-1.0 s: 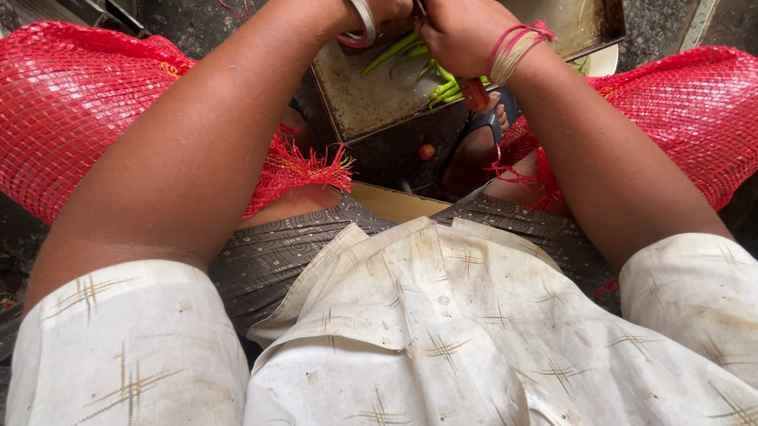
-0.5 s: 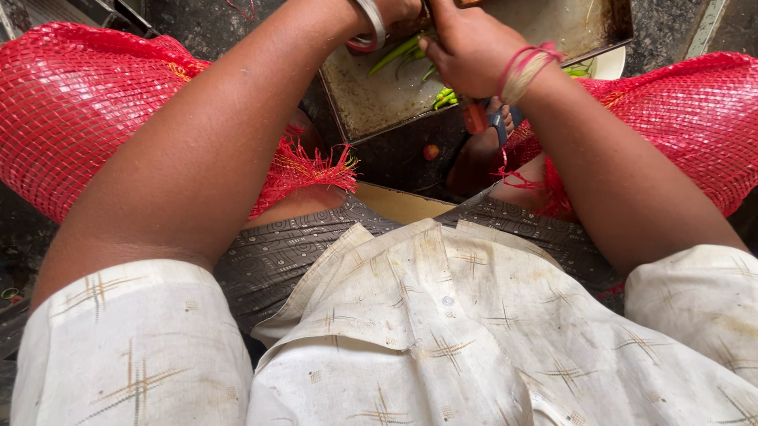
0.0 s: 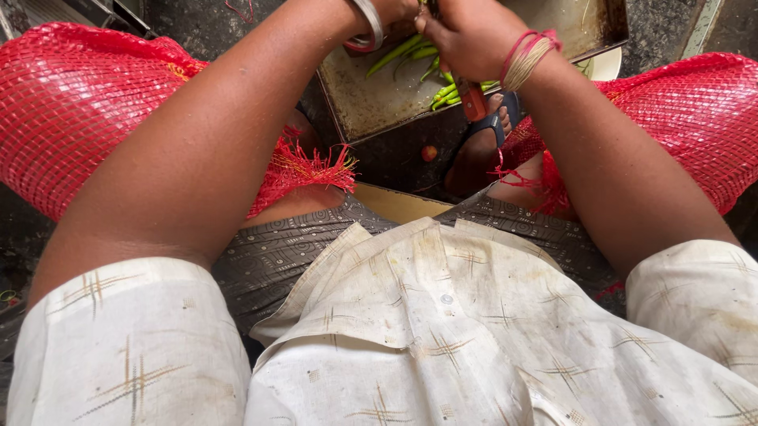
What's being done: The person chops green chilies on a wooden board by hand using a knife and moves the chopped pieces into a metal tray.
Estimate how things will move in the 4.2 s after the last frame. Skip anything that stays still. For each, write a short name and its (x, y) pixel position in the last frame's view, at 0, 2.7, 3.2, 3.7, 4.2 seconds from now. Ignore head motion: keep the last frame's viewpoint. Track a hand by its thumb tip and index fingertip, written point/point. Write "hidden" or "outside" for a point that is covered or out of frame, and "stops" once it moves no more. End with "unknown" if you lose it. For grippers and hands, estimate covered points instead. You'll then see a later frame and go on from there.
knife with red handle: (434, 18) (429, 18) (433, 19) (509, 57) (474, 5)
heap of chopped green chili pieces: hidden hidden hidden (447, 12) outside
right hand: (419, 25)/(428, 24) (426, 30)/(429, 13) (425, 26)/(434, 43) (490, 21)/(489, 39) (486, 42)/(475, 24)

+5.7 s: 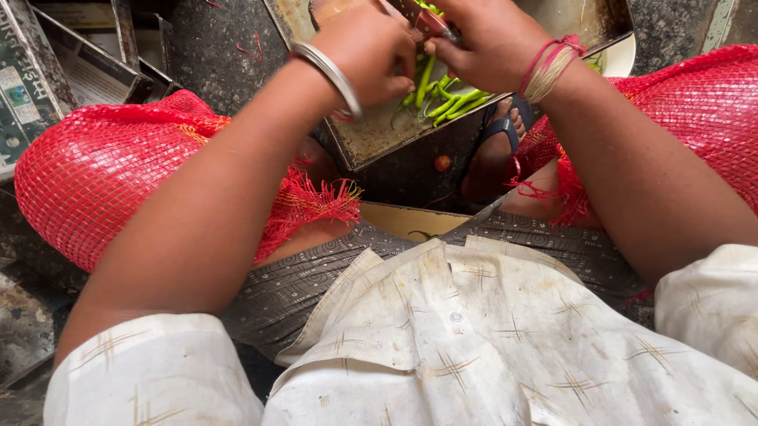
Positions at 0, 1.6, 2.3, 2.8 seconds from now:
knife with red handle: (424, 19) (479, 28) (508, 50) hidden
small bunch of green chilies: hidden (429, 123) (418, 118) (418, 97)
heap of chopped green chili pieces: (428, 7) outside hidden hidden
left hand: (405, 86)/(403, 77) (392, 139)/(408, 138) (377, 130)/(391, 132) (383, 125)/(399, 114)
right hand: (431, 46)/(427, 26) (519, 59)/(521, 42) (514, 70)/(516, 53) (504, 1)/(514, 10)

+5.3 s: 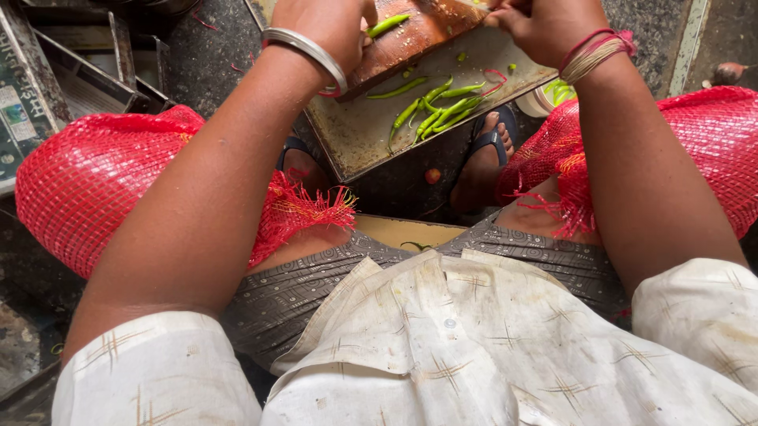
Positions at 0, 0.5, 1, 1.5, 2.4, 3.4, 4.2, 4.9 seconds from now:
knife with red handle: (488, 6) (484, 4) (479, 1) outside (432, 7) (411, 13) (428, 5) (397, 13)
small bunch of green chilies: (384, 26) (385, 28) (384, 29) (385, 30) (391, 35) (392, 36) (395, 38) (389, 41)
left hand: (361, 32)/(369, 19) (363, 41)/(370, 21) (358, 45)/(371, 21) (359, 44)/(375, 22) (376, 56)/(394, 27) (386, 54)/(392, 34) stops

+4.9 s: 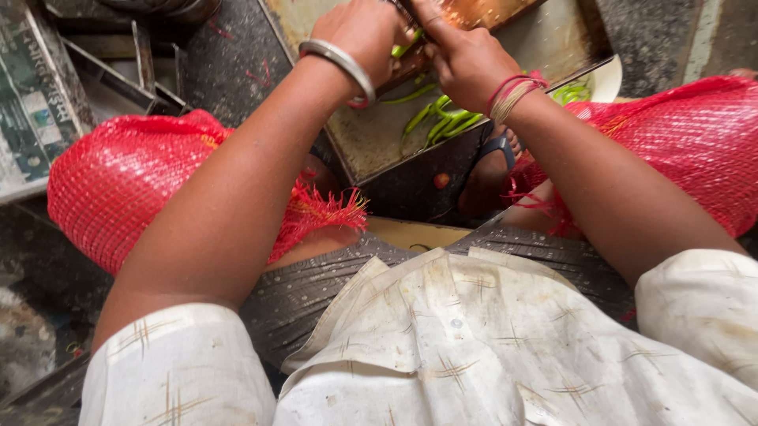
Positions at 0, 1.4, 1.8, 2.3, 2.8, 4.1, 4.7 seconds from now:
knife with red handle: (412, 19) (430, 11) (429, 14) (423, 38) (421, 40) (423, 40) (422, 34)
right hand: (434, 48)/outside (436, 42)/outside (441, 35)/outside (436, 55)/outside (428, 61)/(413, 11) (427, 60)/(416, 6) (430, 43)/outside

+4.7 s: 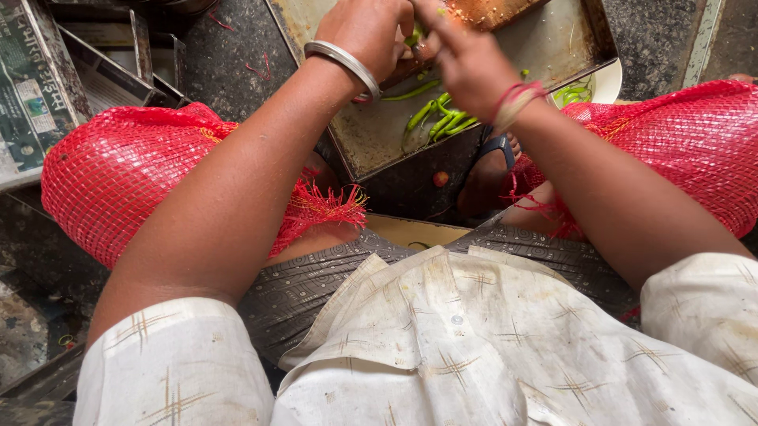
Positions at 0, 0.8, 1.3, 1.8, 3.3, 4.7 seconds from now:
right hand: (431, 43)/outside (437, 50)/outside (428, 58)/(412, 14) (430, 55)/(413, 3) (422, 60)/(410, 13) (423, 62)/(408, 11)

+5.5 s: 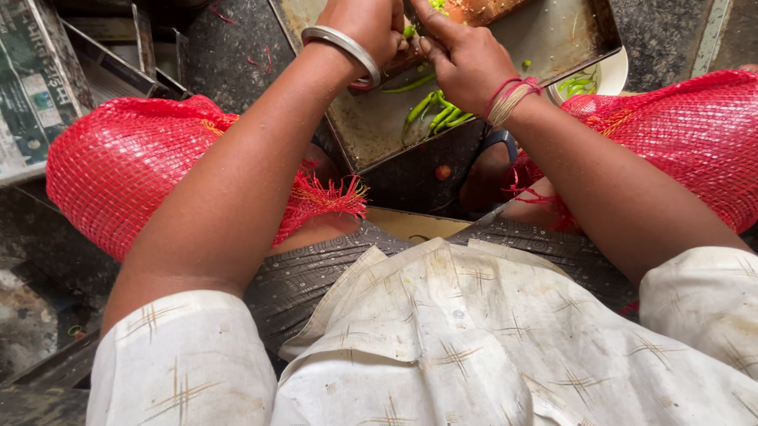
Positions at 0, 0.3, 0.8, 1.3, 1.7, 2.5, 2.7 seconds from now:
knife with red handle: (418, 26) (416, 32) (412, 38) (416, 27) (427, 40) (448, 14) (425, 35)
right hand: (428, 43)/outside (426, 51)/(412, 3) (424, 59)/(406, 5) (435, 63)/outside (429, 65)/(442, 46) (437, 38)/(453, 33) (431, 58)/(452, 41)

